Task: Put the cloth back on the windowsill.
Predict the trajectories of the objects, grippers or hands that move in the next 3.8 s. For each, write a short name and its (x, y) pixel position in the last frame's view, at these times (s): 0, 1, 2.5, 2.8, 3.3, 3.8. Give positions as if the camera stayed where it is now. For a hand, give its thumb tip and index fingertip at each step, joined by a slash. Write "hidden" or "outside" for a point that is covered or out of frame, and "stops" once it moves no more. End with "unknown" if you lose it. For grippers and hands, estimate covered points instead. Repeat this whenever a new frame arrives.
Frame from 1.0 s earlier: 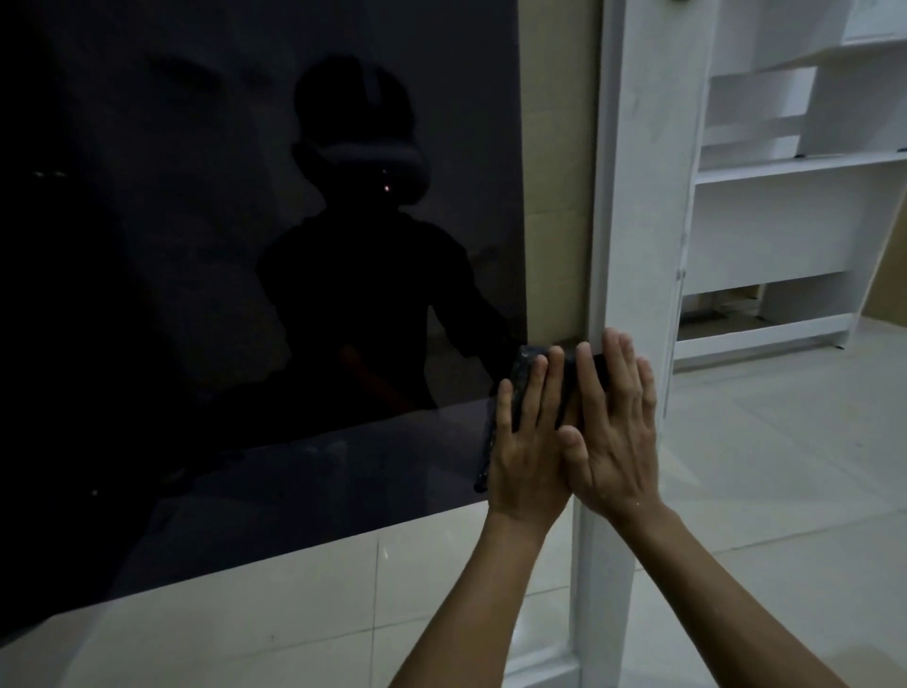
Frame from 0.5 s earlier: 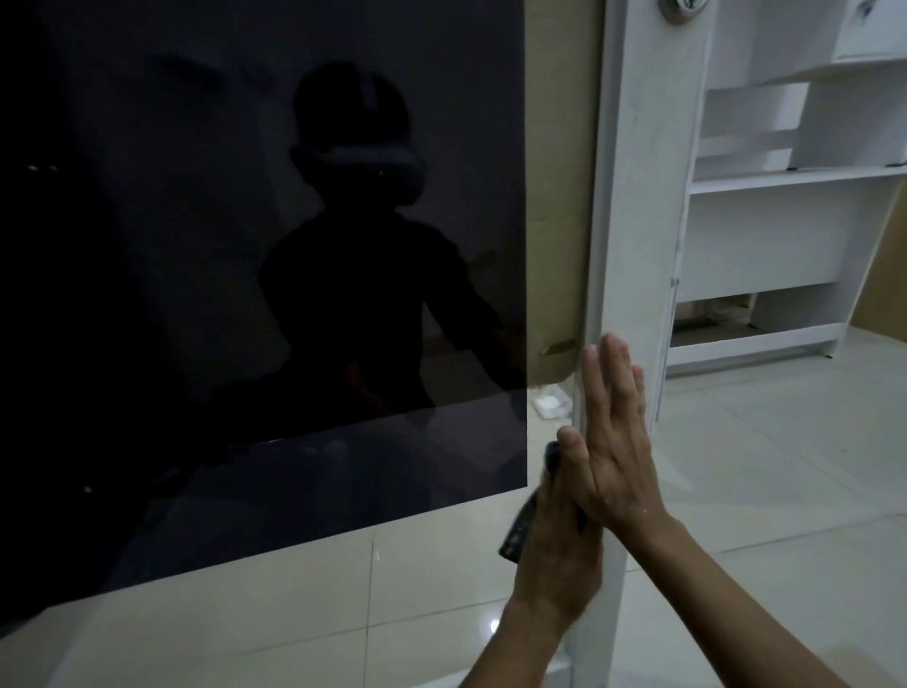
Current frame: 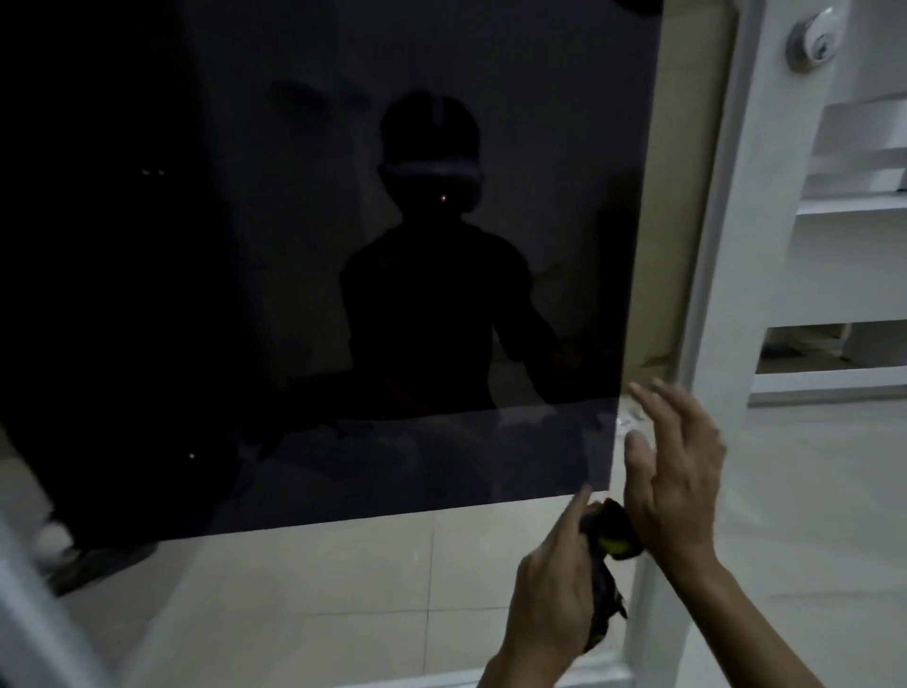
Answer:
dark gray cloth: (605, 567) (90, 663) outside outside outside outside
left hand: (594, 530)/(586, 477) (5, 621)/(38, 619) outside outside outside outside
right hand: (642, 430)/(638, 387) (108, 572)/(110, 572) outside outside outside outside

